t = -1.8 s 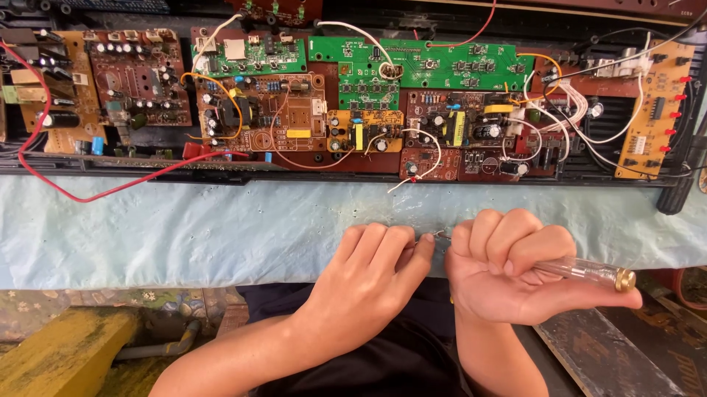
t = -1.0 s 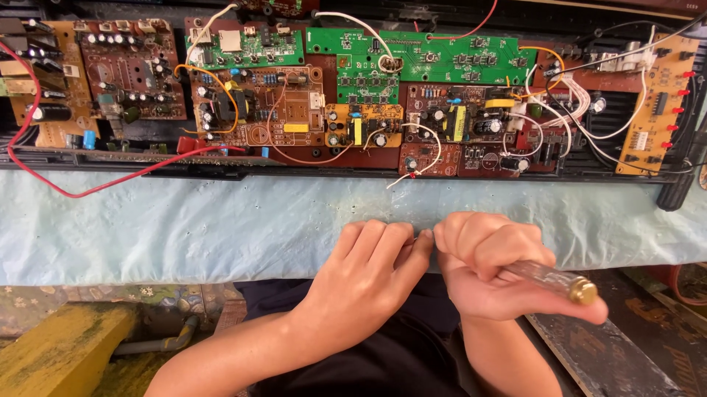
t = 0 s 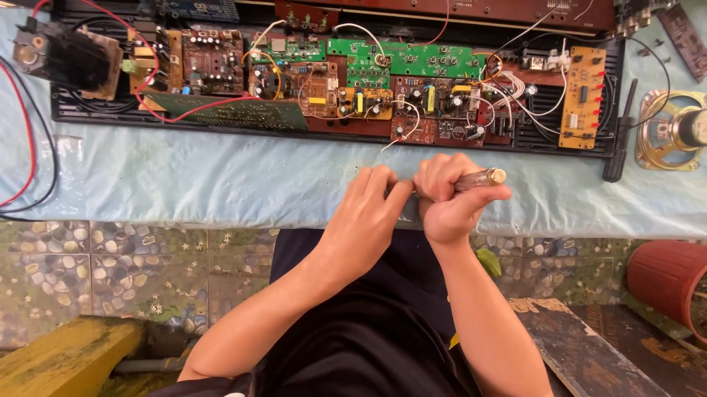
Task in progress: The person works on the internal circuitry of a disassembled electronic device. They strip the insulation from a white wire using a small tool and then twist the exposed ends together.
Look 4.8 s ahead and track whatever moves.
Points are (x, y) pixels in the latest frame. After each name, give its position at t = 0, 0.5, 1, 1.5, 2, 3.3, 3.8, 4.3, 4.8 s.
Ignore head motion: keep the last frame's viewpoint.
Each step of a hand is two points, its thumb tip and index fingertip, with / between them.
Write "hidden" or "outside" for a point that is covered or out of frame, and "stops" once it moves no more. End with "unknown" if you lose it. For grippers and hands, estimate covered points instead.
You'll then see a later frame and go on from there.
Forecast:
clear-handled tester screwdriver: (462, 183) (468, 179) (483, 157) (491, 148) (479, 158) (482, 157) (478, 148) stops
left hand: (382, 202)/(398, 200) (395, 205)/(409, 182) (381, 187)/(405, 174) (381, 183)/(408, 169) (381, 180)/(410, 167) stops
right hand: (502, 194)/(445, 196) (517, 192)/(453, 195) (533, 158)/(468, 176) (538, 147)/(476, 163) (524, 157)/(463, 172) (526, 155)/(464, 171) (515, 145)/(458, 169) (528, 142)/(469, 164) (525, 148)/(465, 166)

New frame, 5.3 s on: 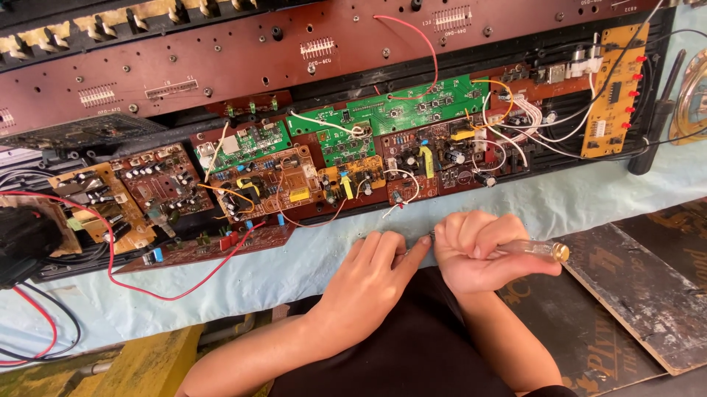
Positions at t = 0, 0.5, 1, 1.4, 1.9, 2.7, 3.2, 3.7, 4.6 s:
clear-handled tester screwdriver: (504, 247) (493, 258) (476, 268) (490, 255) (492, 254) (480, 256) (485, 260) (490, 257) (476, 253)
short white wire: hidden hidden (421, 246) hidden hidden (427, 249) (429, 291) (417, 258) hidden
left hand: (396, 260)/(425, 238) (398, 260)/(426, 237) (397, 260)/(400, 267) (410, 255)/(409, 264) (402, 249)/(404, 251) (411, 273)/(402, 275) (432, 312)/(408, 332) (409, 281)/(426, 259) (412, 254)/(405, 262)
right hand: (552, 274)/(478, 256) (535, 281)/(467, 258) (511, 304)/(458, 268) (531, 286)/(472, 258) (532, 284)/(473, 258) (516, 291)/(464, 258) (525, 295)/(468, 261) (533, 288)/(473, 261) (507, 285)/(460, 256)

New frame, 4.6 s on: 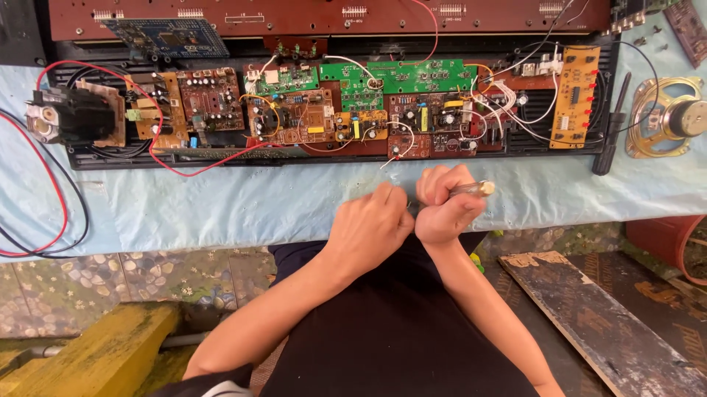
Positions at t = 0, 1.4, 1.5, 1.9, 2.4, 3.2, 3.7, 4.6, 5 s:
clear-handled tester screwdriver: (455, 192) (478, 170) stops
short white wire: hidden (417, 204) (414, 206) (435, 187) (412, 220) (414, 196) (467, 256) hidden hidden
left hand: (401, 206)/(394, 211) (425, 222)/(427, 215) (424, 224)/(427, 216) (303, 271)/(334, 276) (470, 254)/(475, 244) (467, 236)/(468, 239) (453, 243)/(442, 257) (563, 248)/(545, 246) outside/(684, 316)
right hand: (476, 199)/(442, 198) (447, 224)/(446, 219) (448, 221)/(445, 223) (492, 230)/(492, 233) (494, 249)/(495, 253) (479, 251)/(479, 250) (473, 254)/(470, 252) (548, 265)/(556, 252) outside/(658, 264)

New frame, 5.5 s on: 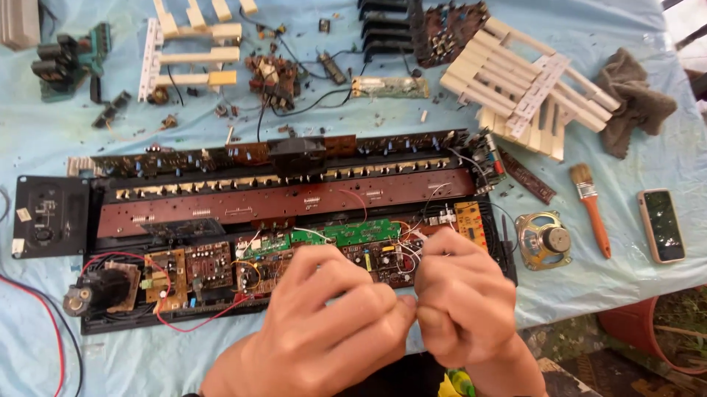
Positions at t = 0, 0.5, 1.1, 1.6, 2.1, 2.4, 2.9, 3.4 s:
left hand: (411, 314)/(405, 312) (392, 251)/(390, 249) (393, 231)/(391, 231) (393, 236)/(387, 226) (390, 230)/(382, 231) (374, 223)/(378, 228) (367, 225)/(382, 229) (366, 229)/(381, 231)
right hand: (425, 309)/(437, 316) (418, 249)/(420, 244) (408, 239)/(403, 228) (411, 244)/(407, 239) (403, 239)/(402, 243) (398, 238)/(404, 244) (406, 240)/(404, 247) (403, 244)/(403, 250)

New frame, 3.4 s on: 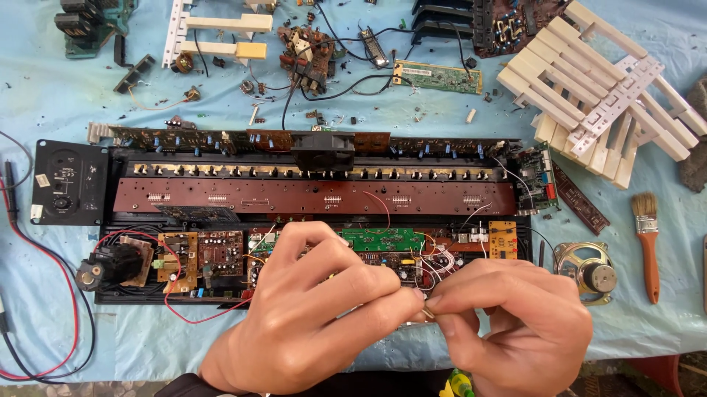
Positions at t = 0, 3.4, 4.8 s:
left hand: (393, 303)/(410, 295) (384, 312)/(409, 292) (404, 290)/(405, 294)
right hand: (432, 300)/(432, 307) (446, 248)/(445, 241) (432, 285)/(435, 287)

